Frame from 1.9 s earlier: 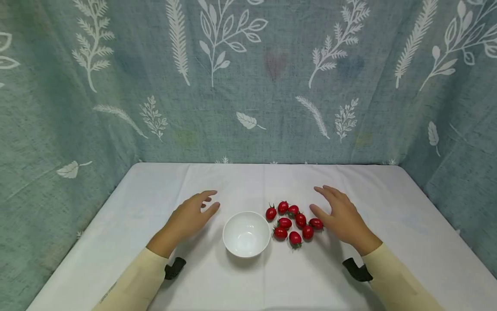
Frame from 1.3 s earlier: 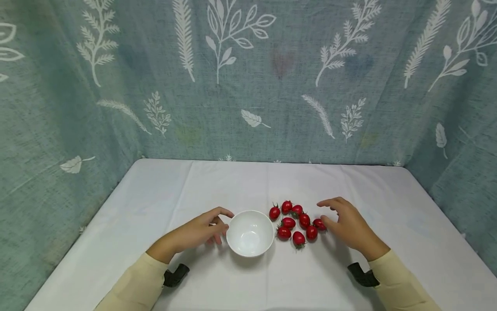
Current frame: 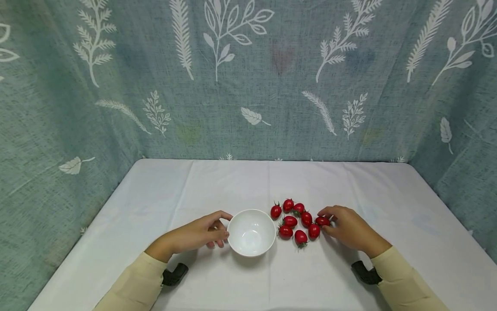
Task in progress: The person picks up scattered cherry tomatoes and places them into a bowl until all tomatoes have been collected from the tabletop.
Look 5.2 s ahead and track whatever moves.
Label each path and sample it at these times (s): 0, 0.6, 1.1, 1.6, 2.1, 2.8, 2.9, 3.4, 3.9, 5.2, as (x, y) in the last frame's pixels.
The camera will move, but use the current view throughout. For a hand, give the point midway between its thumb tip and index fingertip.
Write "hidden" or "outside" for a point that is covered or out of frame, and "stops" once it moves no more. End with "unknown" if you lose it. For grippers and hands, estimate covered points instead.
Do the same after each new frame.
red cherry tomato: (322, 222) (322, 221) (320, 219) (316, 219) (306, 219) (285, 221) (282, 222) (270, 224) (261, 227) (254, 234)
right hand: (311, 223) (310, 222) (309, 219) (304, 218) (294, 220) (275, 224) (272, 224) (260, 226) (251, 228) (244, 236)

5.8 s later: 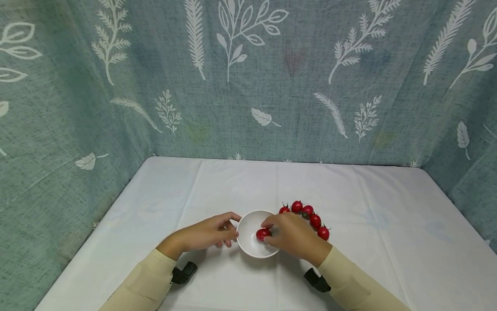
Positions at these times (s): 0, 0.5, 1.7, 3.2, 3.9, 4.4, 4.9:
red cherry tomato: (298, 223) (298, 223) (298, 223) (298, 223) (297, 218) (293, 215) (287, 218)
right hand: (254, 234) (264, 226) (284, 220) (286, 223) (284, 220) (282, 216) (275, 219)

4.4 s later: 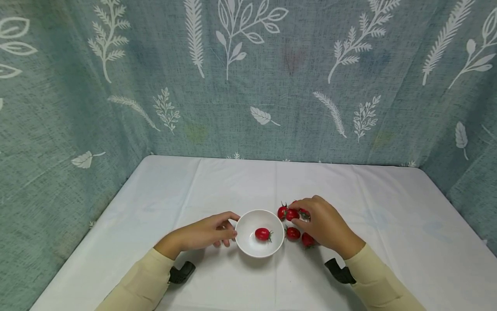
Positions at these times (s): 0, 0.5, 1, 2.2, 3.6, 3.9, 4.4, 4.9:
red cherry tomato: (292, 214) (286, 218) (277, 224) (266, 233) stops
right hand: (281, 216) (274, 219) (267, 225) (256, 235) (261, 231) (271, 231) (290, 234) (294, 238)

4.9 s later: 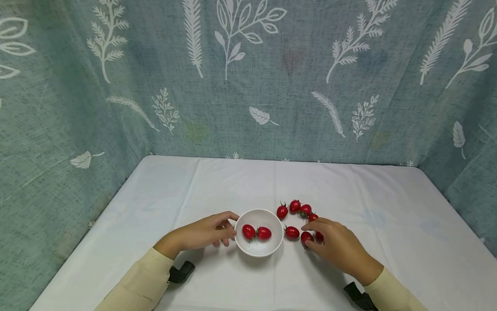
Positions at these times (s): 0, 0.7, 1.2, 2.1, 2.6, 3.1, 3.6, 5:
red cherry tomato: (307, 238) (308, 240) (307, 240) (304, 237) (295, 229) (278, 227) (272, 225) (263, 231)
right hand: (293, 238) (294, 241) (295, 242) (290, 239) (283, 231) (267, 229) (260, 227) (253, 232)

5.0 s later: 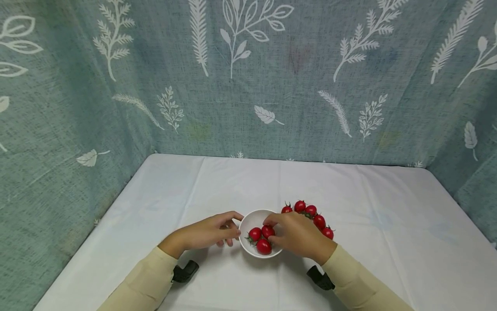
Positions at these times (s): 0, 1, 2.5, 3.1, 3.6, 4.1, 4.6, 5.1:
right hand: (257, 233) (261, 223) (277, 213) (276, 217) (276, 218) (277, 218) (278, 213) (276, 213)

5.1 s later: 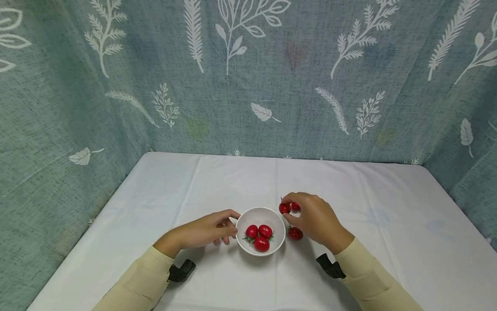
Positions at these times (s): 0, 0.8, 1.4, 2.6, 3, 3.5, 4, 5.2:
red cherry tomato: (284, 207) (274, 216) (268, 224) (265, 230) (266, 230) (271, 241) stops
right hand: (273, 212) (263, 219) (257, 228) (253, 234) (254, 233) (258, 227) (271, 223) (282, 235)

